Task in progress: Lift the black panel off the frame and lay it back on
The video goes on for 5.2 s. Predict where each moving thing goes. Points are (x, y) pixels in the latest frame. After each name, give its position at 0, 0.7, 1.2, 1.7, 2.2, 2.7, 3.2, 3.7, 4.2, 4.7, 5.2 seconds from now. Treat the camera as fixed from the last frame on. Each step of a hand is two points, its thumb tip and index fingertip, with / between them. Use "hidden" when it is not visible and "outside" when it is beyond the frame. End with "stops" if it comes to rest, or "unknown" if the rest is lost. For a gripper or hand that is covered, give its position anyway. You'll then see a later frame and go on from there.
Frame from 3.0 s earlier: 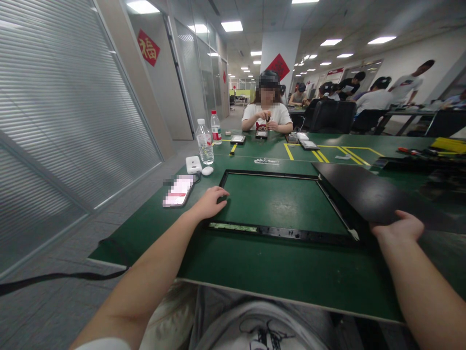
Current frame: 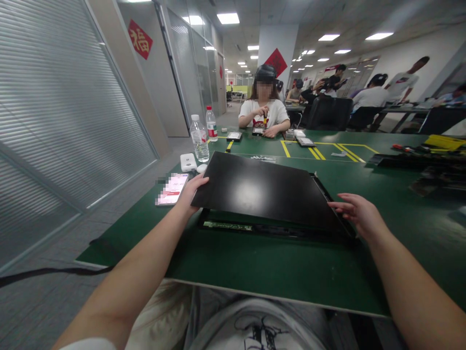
left hand: (211, 179)/(214, 169) (219, 183)/(221, 175) (220, 184)/(222, 178) stops

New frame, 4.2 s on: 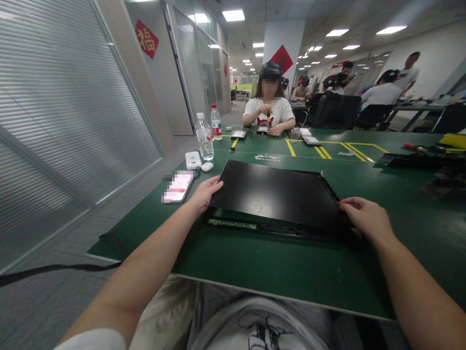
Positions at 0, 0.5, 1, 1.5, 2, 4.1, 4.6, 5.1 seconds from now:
left hand: (227, 183)/(227, 175) (228, 184)/(228, 175) (226, 184)/(227, 176) (229, 184)/(228, 176) (227, 185)/(226, 179) (226, 193)/(224, 186) (231, 208)/(229, 189) (228, 219)/(234, 195)

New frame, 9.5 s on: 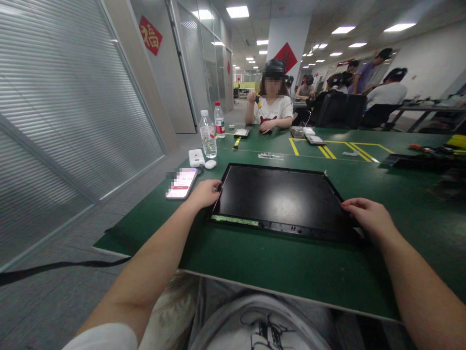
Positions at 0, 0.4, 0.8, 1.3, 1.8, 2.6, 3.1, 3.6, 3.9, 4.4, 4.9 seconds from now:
black flat screen panel: (279, 196) (279, 196) (279, 196) (277, 192) (277, 192) (277, 192) (276, 191) (276, 193) (276, 195) (276, 193) (281, 187)
left hand: (217, 194)/(223, 185) (218, 191)/(218, 188) (218, 192)/(222, 193) (220, 184)/(224, 178) (225, 180)/(219, 174) (228, 184)/(223, 173) (230, 185)/(230, 178) (225, 182)/(226, 185) (231, 187)/(227, 190) (230, 186)/(226, 190) (231, 180)/(227, 180)

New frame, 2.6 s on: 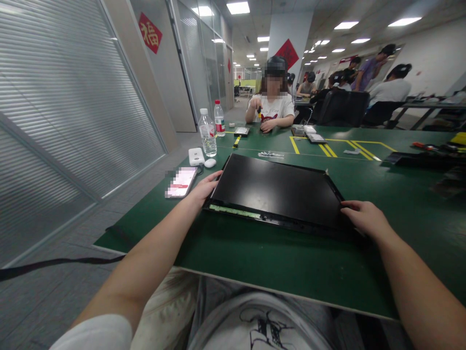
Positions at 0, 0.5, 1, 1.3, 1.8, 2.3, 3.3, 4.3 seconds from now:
black flat screen panel: (277, 191) (276, 190) (276, 192) (276, 193) (275, 192) (281, 185) (312, 183) (406, 189)
left hand: (227, 183)/(223, 171) (229, 184)/(230, 177) (224, 181)/(225, 184) (230, 186)/(226, 189) (229, 185)/(226, 189) (230, 179)/(226, 179) (227, 179)/(226, 179) (219, 193)/(223, 183)
right hand: (340, 208)/(338, 207) (340, 208)/(338, 207) (339, 208)/(337, 208) (339, 209)/(337, 207) (337, 209)/(338, 208) (342, 205)/(343, 203) (383, 196)/(385, 194) (409, 200)/(426, 202)

